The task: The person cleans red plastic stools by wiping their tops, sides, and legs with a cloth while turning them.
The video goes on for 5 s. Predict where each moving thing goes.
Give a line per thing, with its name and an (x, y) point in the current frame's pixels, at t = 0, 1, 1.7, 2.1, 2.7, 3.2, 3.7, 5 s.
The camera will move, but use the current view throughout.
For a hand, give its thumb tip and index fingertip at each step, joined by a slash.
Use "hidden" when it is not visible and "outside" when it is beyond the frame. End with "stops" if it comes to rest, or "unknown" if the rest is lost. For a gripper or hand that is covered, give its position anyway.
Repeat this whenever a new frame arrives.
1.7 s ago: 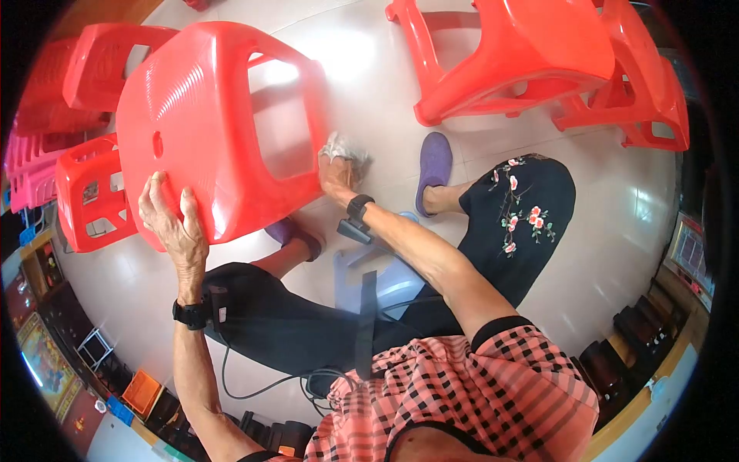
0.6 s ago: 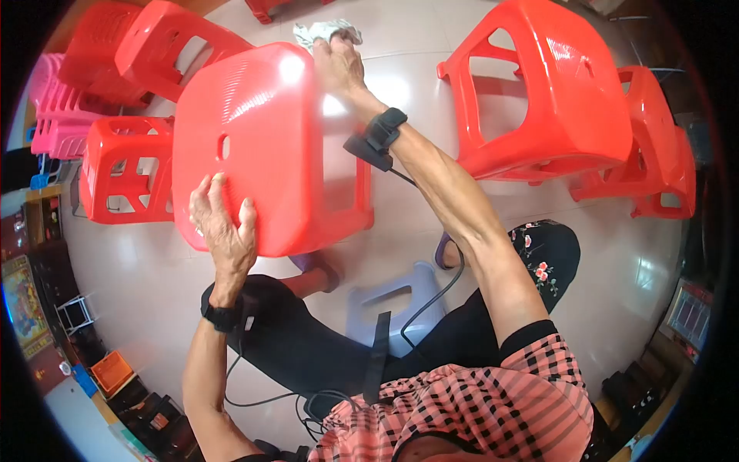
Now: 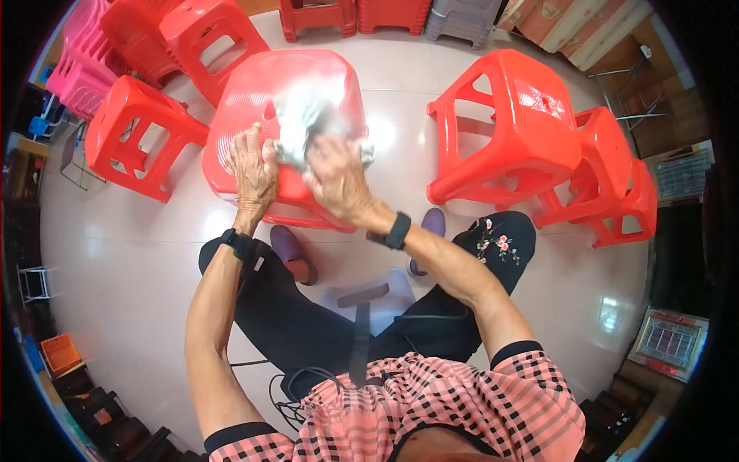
red plastic stool: (289, 139) (277, 148) (292, 137) (291, 126) (302, 133) (298, 126) (297, 131) (288, 129)
pale green-white cloth: (312, 121) (288, 110) (272, 75) (245, 86) (272, 110) (278, 55) (231, 129) (293, 145)
left hand: (270, 143)/(258, 124) (268, 136)/(252, 115) (271, 102)/(301, 75) (237, 91)/(249, 64) (276, 127)/(307, 105) (272, 64)/(284, 47) (238, 153)/(246, 121) (293, 192)/(324, 162)
right hand: (310, 176)/(311, 158) (310, 112)/(314, 102) (321, 156)/(326, 118) (326, 149)/(330, 119) (335, 144)/(332, 131) (337, 150)/(332, 136) (336, 150)/(331, 134) (344, 124)/(333, 118)

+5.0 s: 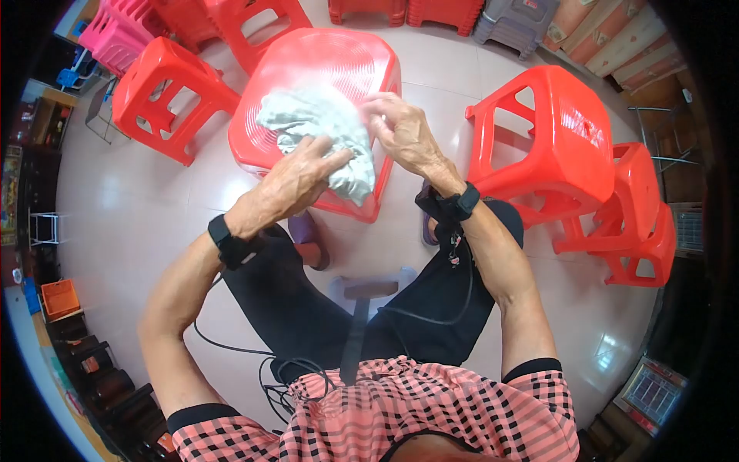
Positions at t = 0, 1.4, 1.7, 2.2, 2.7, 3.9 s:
red plastic stool: (318, 115) (323, 113) (331, 119) (335, 118) (327, 116) (329, 113)
pale green-white cloth: (321, 133) (262, 85) (263, 115) (296, 146) (370, 111) (279, 87)
left hand: (315, 180)/(350, 155) (247, 93)/(253, 69) (247, 136)/(245, 105) (310, 200)/(317, 164) (363, 151)/(389, 123) (259, 100)/(254, 72)
right hand: (376, 119)/(366, 111) (407, 87)/(400, 79) (404, 87)/(399, 80) (401, 92)/(395, 86) stops

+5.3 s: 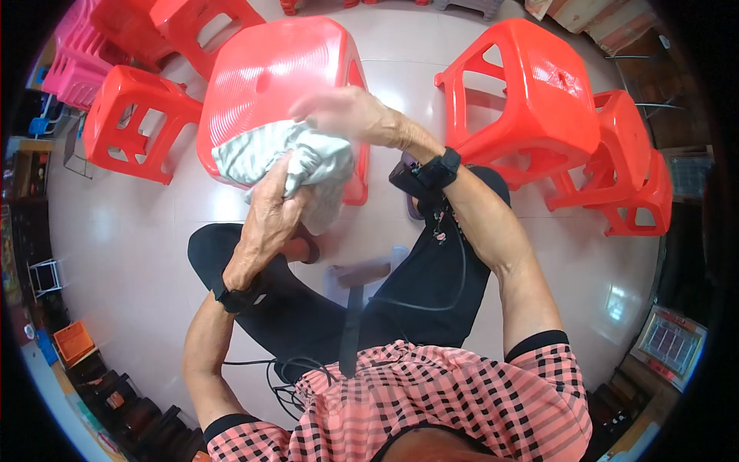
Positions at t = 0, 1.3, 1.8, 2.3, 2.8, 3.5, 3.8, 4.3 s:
red plastic stool: (283, 106) (246, 115) (243, 128) (240, 135) (224, 142) (230, 121) (216, 131) (237, 118)
pale green-white cloth: (294, 159) (309, 32) (295, 117) (293, 144) (309, 58) (257, 46) (231, 99) (317, 82)
left hand: (302, 189)/(303, 151) (265, 138)/(250, 114) (263, 138)/(249, 111) (267, 136)/(248, 111) (259, 140)/(249, 114) (217, 147)/(201, 139) (220, 146)/(210, 135) (214, 146)/(212, 135)
right hand: (309, 124)/(296, 116) (293, 41)/(310, 18) (285, 137)/(295, 109) (289, 166)/(300, 135) (299, 66)/(315, 37) (235, 59)/(238, 43) (218, 131)/(216, 111) (310, 99)/(322, 61)

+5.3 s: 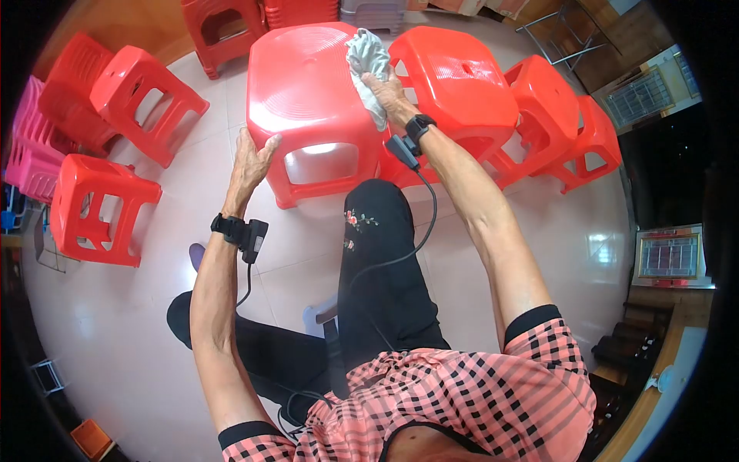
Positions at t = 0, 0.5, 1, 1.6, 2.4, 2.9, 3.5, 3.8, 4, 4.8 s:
red plastic stool: (318, 110) (327, 107) (337, 100) (362, 79) stops
pale green-white cloth: (368, 69) (387, 69) (403, 69) (307, 46) (259, 102) (255, 103) (241, 120) (242, 117) (242, 116) (246, 122)
small blue-grey plastic stool: (323, 315) (323, 315) (323, 315) (323, 315) (322, 299) (330, 287) (330, 274) (328, 277) (307, 288) (307, 288)
left hand: (279, 135)/(261, 130) (289, 130)/(266, 123) (293, 121)/(279, 111) (273, 142)/(264, 130) (336, 289)/(334, 288) (332, 305)/(330, 303) (327, 299)/(326, 296) (329, 288)/(323, 282) (316, 249)/(305, 242) (155, 292)/(144, 281)
right hand: (360, 76)/(375, 62) (377, 75)/(387, 67) (394, 77)/(416, 70) (310, 38)/(316, 32) (260, 98)/(265, 87) (255, 96)/(258, 88) (241, 110)/(246, 102) stops

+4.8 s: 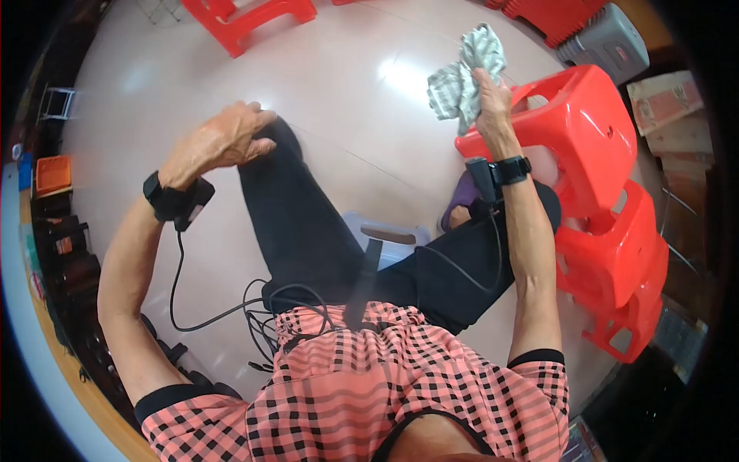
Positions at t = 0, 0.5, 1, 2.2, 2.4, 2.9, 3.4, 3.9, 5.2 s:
pale green-white cloth: (468, 79) (463, 85) (446, 95) (458, 80) (457, 70) (419, 30) (413, 36) (425, 12) (419, 48)
small blue-grey plastic stool: (387, 240) (387, 240) (387, 242) (387, 211) (391, 212) (373, 210) (362, 187) (343, 166) (358, 159)
red plastic stool: (245, 17) (245, 17) (245, 17) (245, 17) (245, 17) (245, 17) (245, 17) (245, 17) outside
left hand: (267, 144)/(262, 125) (376, 224)/(366, 198) (371, 256)/(365, 237) (370, 229)/(377, 213) (373, 235)/(381, 218) (371, 238)/(378, 216) (351, 210)/(346, 202) (337, 157)/(340, 151) outside
right hand: (472, 68)/(479, 61) (478, 61)/(478, 56) (468, 73)/(463, 66) (463, 71)/(468, 70) (464, 64)/(475, 59) (422, 24)/(429, 24) (416, 30)/(423, 31) (429, 6)/(436, 7) (422, 43)/(429, 43)

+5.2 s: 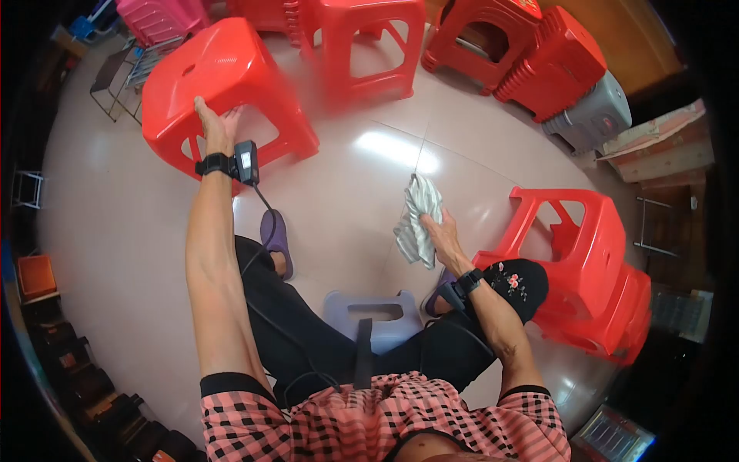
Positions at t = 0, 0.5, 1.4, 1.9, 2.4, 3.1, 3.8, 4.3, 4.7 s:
pale green-white cloth: (418, 219) (434, 214) (476, 210) (475, 211) (487, 177) (391, 102) (455, 100) (380, 206) (487, 129)
red plastic stool: (225, 104) (258, 148) (400, 180) (415, 179) (417, 179) (412, 182) (413, 176) stops
left hand: (197, 96)/(215, 101) (230, 174)/(256, 171) (409, 239)/(420, 238) (365, 168)/(348, 139) (348, 159)/(331, 134) (325, 152)/(322, 138) (329, 154)/(328, 145) (324, 156)/(318, 139) (338, 160)/(330, 151)
right hand: (422, 217)/(426, 206) (438, 211)/(441, 201) (458, 227)/(471, 203) (454, 233)/(476, 208) (489, 207)/(504, 172) (369, 120)/(368, 88) (444, 104)/(451, 81) (388, 237)/(372, 204) (490, 143)/(495, 110)

